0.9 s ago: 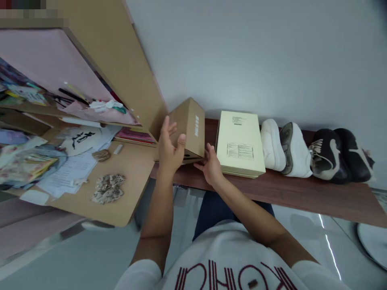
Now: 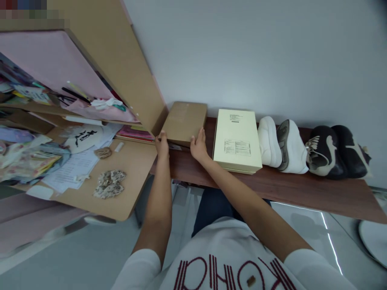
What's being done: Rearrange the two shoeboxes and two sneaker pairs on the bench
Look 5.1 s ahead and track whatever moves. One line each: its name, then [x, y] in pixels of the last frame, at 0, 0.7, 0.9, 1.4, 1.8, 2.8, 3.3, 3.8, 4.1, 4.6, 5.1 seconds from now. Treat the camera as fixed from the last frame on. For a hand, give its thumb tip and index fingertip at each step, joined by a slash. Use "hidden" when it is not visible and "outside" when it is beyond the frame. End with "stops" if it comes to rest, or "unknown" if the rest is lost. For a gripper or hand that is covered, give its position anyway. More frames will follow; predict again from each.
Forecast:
brown cardboard shoebox: [184, 125] [183, 125] [182, 125] [183, 124] [182, 124] [183, 121] [184, 123] [183, 122] [184, 122] [185, 123] [179, 115]
left hand: [163, 131]/[163, 134] [164, 142]/[157, 139] [164, 141]/[156, 138] [164, 140]/[157, 137] [158, 144]/[156, 140] unknown
right hand: [193, 137]/[201, 129] [193, 153]/[201, 140] [193, 146]/[202, 136] [193, 136]/[200, 132] [193, 138]/[200, 134] [193, 142]/[201, 141] [193, 141]/[202, 142] [200, 135]/[209, 136] [196, 134]/[204, 134] [198, 135]/[202, 133] [194, 134]/[201, 135]

